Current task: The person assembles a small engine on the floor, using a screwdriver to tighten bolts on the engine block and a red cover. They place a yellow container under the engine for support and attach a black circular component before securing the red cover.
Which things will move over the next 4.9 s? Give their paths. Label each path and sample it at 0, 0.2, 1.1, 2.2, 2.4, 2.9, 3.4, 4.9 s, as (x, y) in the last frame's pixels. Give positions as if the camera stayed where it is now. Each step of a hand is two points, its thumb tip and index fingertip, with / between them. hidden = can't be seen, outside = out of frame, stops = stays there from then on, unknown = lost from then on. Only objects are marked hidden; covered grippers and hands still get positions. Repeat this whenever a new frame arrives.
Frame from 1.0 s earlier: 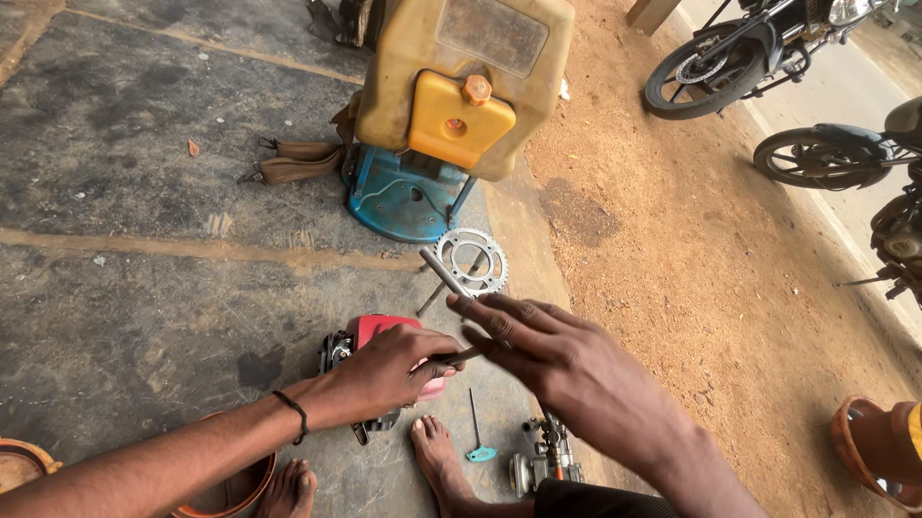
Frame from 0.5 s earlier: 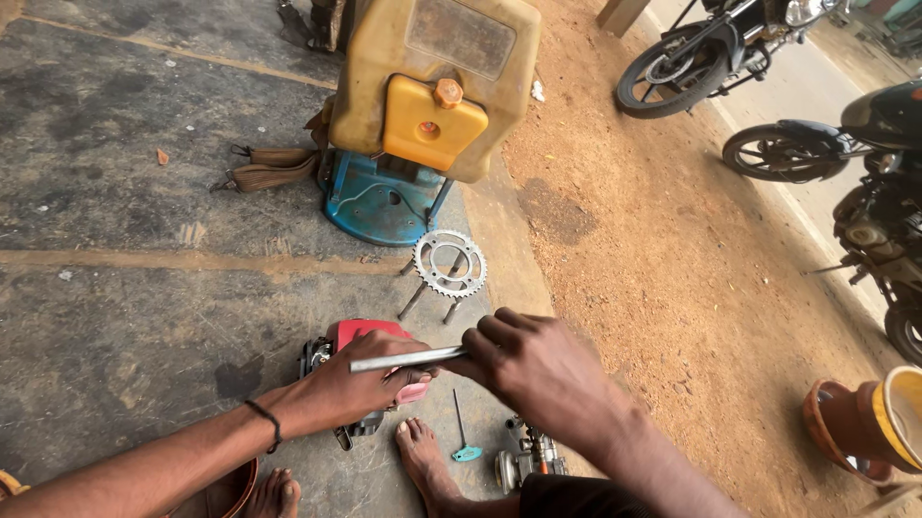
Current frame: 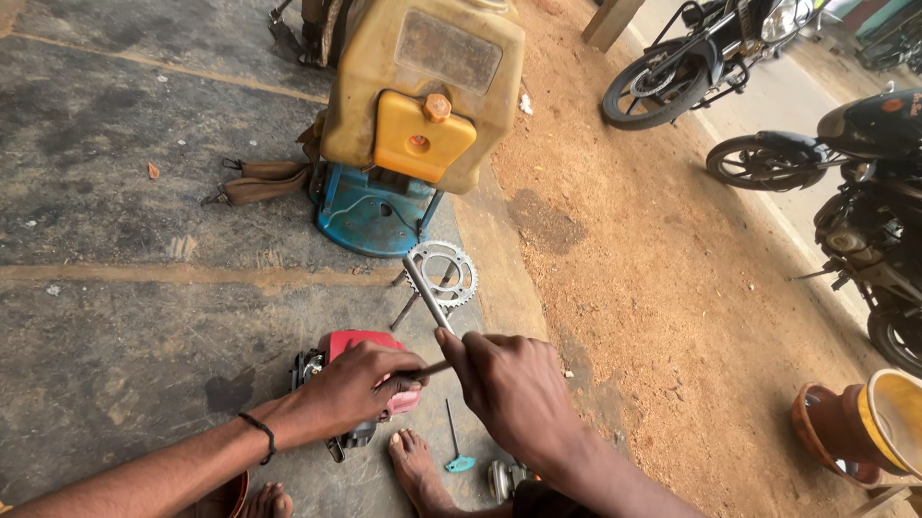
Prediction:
metal T-handle socket wrench: (451, 355) (463, 358) (434, 373) (437, 374) (435, 372) (462, 353) (463, 355) (461, 345)
left hand: (409, 386)/(422, 373) (417, 389)/(427, 373) (377, 418)/(383, 357) (382, 418)/(384, 351) (381, 416)/(385, 349) (383, 407)/(383, 347) (379, 408)/(384, 341) (375, 407)/(379, 339)
right hand: (444, 340)/(477, 375) (474, 352)/(445, 308) (448, 404)/(493, 379) (461, 361)/(490, 369) (463, 356)/(491, 373) (456, 375)/(488, 371) (472, 361)/(495, 362) (460, 288)/(454, 284)

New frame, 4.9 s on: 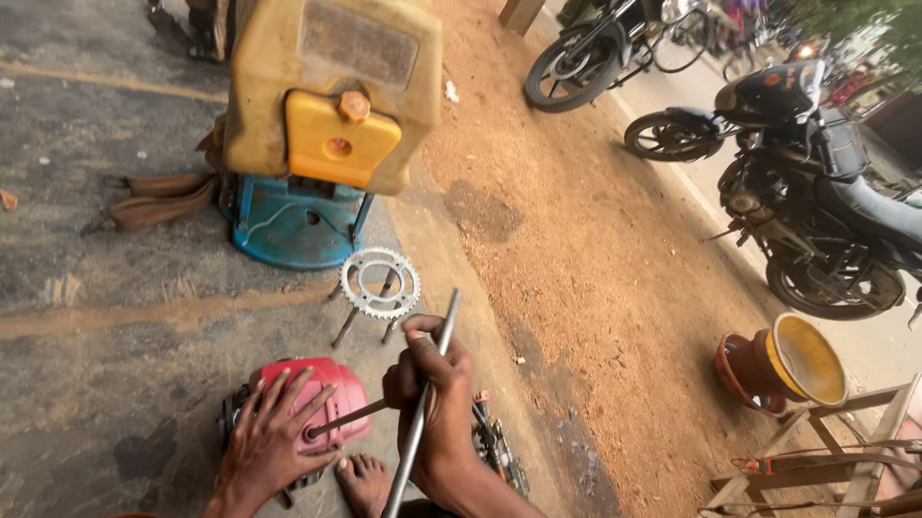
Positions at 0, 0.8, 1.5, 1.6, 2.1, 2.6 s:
metal T-handle socket wrench: (421, 399) outside hidden hidden hidden hidden
left hand: (335, 455)/(332, 379) (332, 443)/(338, 382) (312, 438)/(325, 379) stops
right hand: (413, 335)/(407, 330) (642, 482)/(635, 472) (366, 480)/(373, 432) (368, 493)/(377, 431) (386, 484)/(386, 438) (394, 492)/(391, 438)

